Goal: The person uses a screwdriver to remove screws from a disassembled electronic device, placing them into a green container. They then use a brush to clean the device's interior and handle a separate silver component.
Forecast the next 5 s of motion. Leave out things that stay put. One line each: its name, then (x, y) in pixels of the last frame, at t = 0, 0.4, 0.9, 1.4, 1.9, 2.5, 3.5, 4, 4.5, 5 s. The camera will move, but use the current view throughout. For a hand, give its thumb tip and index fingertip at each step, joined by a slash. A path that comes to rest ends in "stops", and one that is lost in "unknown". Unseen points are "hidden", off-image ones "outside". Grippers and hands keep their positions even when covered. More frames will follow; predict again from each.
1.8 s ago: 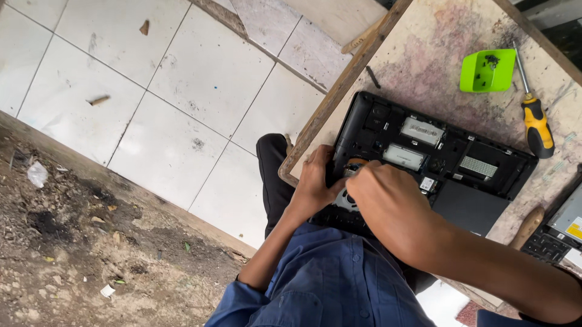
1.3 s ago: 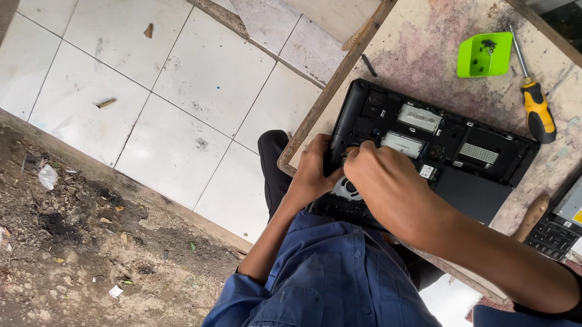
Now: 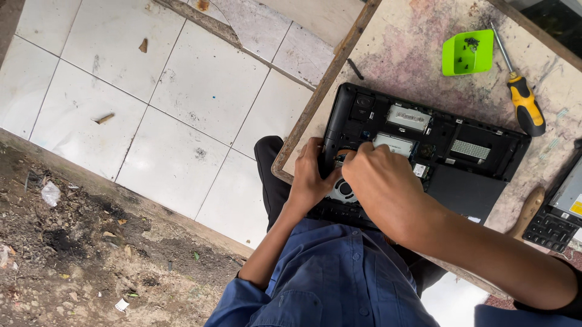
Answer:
black opened laptop: (419, 169) (419, 169) (419, 169) (419, 169) (419, 169) (419, 169) (419, 169) (419, 169) (408, 176) (405, 177)
black and grey precision screwdriver: hidden hidden hidden hidden hidden hidden hidden (416, 194) (496, 235) (483, 242)
left hand: (341, 168)/(325, 142) (337, 167)/(325, 142) (339, 166)/(326, 143) (339, 169)/(325, 144) (339, 169)/(327, 149) (339, 166)/(325, 143) (334, 168)/(321, 143) (344, 167)/(323, 147) (333, 156)/(322, 142) (337, 148)/(331, 133)
right hand: (375, 169)/(370, 176) (366, 173)/(362, 182) (376, 169)/(369, 173) (360, 173)/(354, 172) (353, 176)/(340, 164) (370, 167)/(362, 162) (337, 167)/(345, 178) (428, 206)/(423, 202) (482, 244)/(478, 251) (466, 249)/(477, 242)

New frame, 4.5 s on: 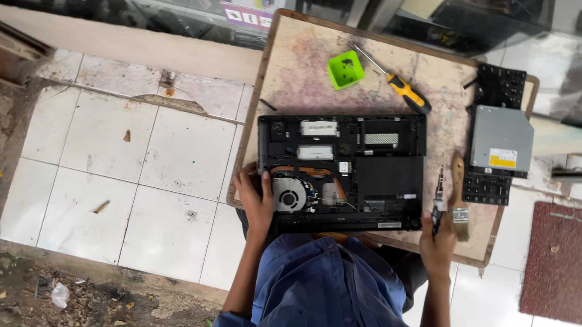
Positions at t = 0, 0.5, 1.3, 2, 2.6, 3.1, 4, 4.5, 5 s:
green plastic container: (346, 70) (346, 70) (385, 147) (368, 205) (368, 207) (368, 207) (381, 169) stops
black and grey precision screwdriver: (437, 202) (429, 212) (469, 227) (432, 237) (401, 237) (410, 227) (430, 210) (432, 206) (426, 211)
left hand: (264, 173)/(256, 164) (267, 166)/(261, 156) (392, 168)/(383, 123) (372, 225)/(370, 188) (369, 223)/(372, 188) (372, 220)/(372, 187) (392, 181)/(387, 153) (381, 168)/(388, 168) (383, 171)/(389, 170)
right hand: (428, 213)/(432, 222) (416, 222)/(426, 213) (473, 249)/(474, 236) (439, 247)/(436, 232) (404, 246)/(401, 232) (414, 237)/(410, 222) (434, 218)/(436, 206) (434, 211)/(436, 203) (426, 216)/(429, 207)

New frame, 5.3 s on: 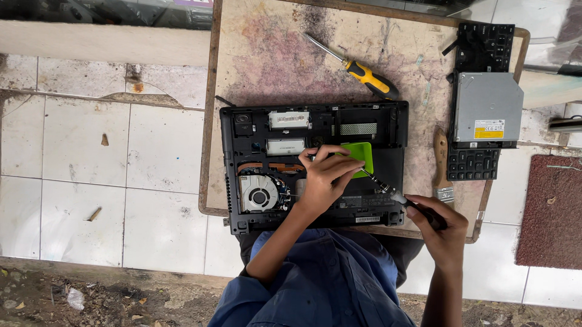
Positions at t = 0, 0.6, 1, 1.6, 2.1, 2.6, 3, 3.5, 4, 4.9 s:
black and grey precision screwdriver: (406, 202) (395, 252) (410, 302) (420, 292) (421, 286) (466, 280) (456, 266) (454, 258) (452, 250) (431, 241)
left hand: (355, 165)/(364, 165) (364, 228)/(369, 226) (399, 260)/(409, 254) (403, 247)/(406, 236) (404, 247)/(408, 235) (393, 232)/(397, 226) (399, 222)/(399, 209) (399, 220)/(398, 210) (400, 223)/(396, 201) (404, 232)/(405, 212)
right hand: (409, 206)/(409, 197) (412, 259)/(401, 249) (414, 311)/(413, 301) (414, 297)/(424, 292) (416, 292)/(426, 288) (468, 302)/(477, 290) (461, 271)/(499, 290) (457, 257)/(459, 254) (448, 247)/(454, 244) (453, 262)/(444, 248)

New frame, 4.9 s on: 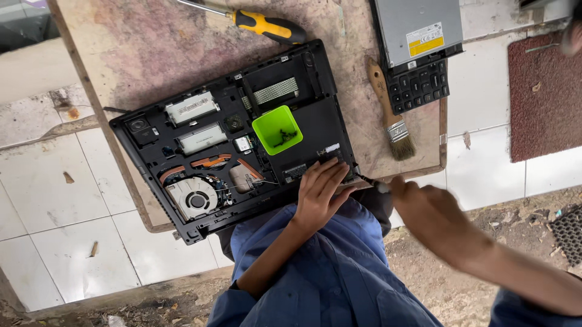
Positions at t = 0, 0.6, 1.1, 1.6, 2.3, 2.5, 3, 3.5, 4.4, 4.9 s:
black and grey precision screwdriver: (387, 189) (383, 180) (378, 185) (377, 186) (382, 185) (376, 185) (378, 186) (380, 187) (382, 190) (374, 183)
left hand: (357, 188)/(350, 168) (354, 187)/(349, 164) (352, 187)/(348, 167) (351, 186)/(349, 167) (352, 185)/(350, 167) (352, 185)/(350, 167) (353, 185)/(351, 168) (383, 189)/(377, 180) (354, 182)/(348, 144) (352, 182)/(350, 148)
right hand: (413, 204)/(401, 192) (405, 180)/(398, 178) (394, 188)/(384, 183) (390, 190)/(381, 186) (400, 189)/(399, 198) (390, 187)/(383, 199) (395, 192)/(386, 199) (379, 195)/(373, 200) (400, 209)/(404, 196) (403, 201)/(376, 188)

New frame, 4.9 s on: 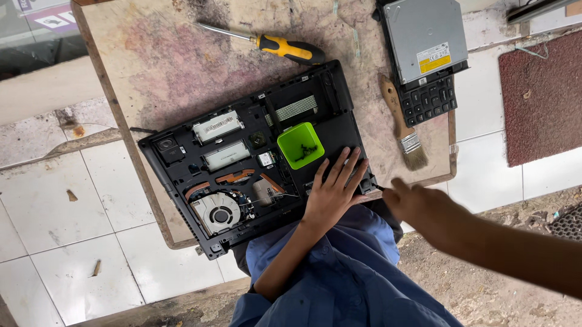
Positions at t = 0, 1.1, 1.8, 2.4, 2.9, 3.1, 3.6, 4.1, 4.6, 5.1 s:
green plastic container: (300, 145) (300, 145) (300, 145) (300, 145) (349, 182) (353, 189) (356, 189) (334, 176) (324, 174) (323, 174)
black and grey precision screwdriver: (393, 193) (395, 196) (391, 200) (425, 182) (416, 213) (405, 213) (399, 213) (402, 202) (383, 187) (387, 184)
left hand: (370, 192)/(369, 160) (372, 193)/(372, 160) (376, 196)/(373, 161) (328, 184)/(271, 149) (350, 198)/(345, 172) (355, 204)/(351, 179) (358, 204)/(354, 179) (339, 188)/(329, 164) (327, 177)/(320, 167) (323, 174)/(322, 174)
right hand: (421, 210)/(395, 198) (435, 217)/(400, 196) (407, 207)/(412, 215) (435, 193)/(435, 184) (433, 230)/(421, 205) (420, 229)/(410, 203) (412, 225)/(401, 207) (413, 213)/(406, 196) (391, 195)/(386, 180) (396, 192)/(391, 179)

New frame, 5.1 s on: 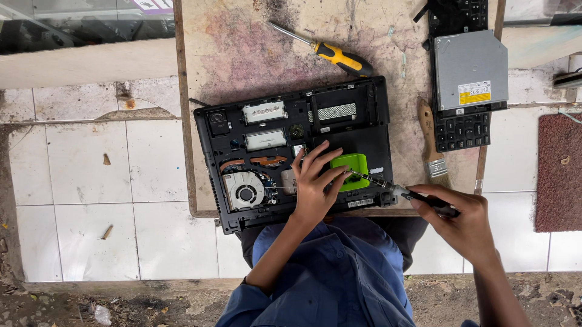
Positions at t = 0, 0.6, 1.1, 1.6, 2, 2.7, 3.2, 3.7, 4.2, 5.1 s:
black opened laptop: (296, 153) (296, 153) (296, 153) (296, 153) (296, 153) (296, 153) (296, 153) (296, 153) (297, 158) (292, 166)
green plastic container: (350, 173) (350, 173) (350, 173) (350, 173) (350, 173) (349, 171) (305, 69) (296, 59) stops
black and grey precision screwdriver: (407, 193) (408, 208) (407, 211) (387, 215) (358, 229) (384, 222) (411, 208) (414, 177) (401, 181) (428, 194)
left hand: (349, 173)/(348, 172) (343, 181)/(349, 187) (341, 182)/(348, 180) (336, 182)/(340, 180) (321, 190)/(326, 193) (359, 204)/(335, 152) (313, 89)/(294, 45) (277, 97)/(237, 67) (222, 153)/(200, 142) (222, 155)/(206, 145)
right hand: (415, 203)/(413, 189) (416, 216)/(412, 202) (412, 218)/(409, 204) (392, 224)/(395, 210) (359, 237)/(364, 229) (381, 231)/(392, 224) (406, 222)/(422, 215) (412, 192)/(415, 182) (401, 194)/(400, 184) (431, 203)/(433, 192)

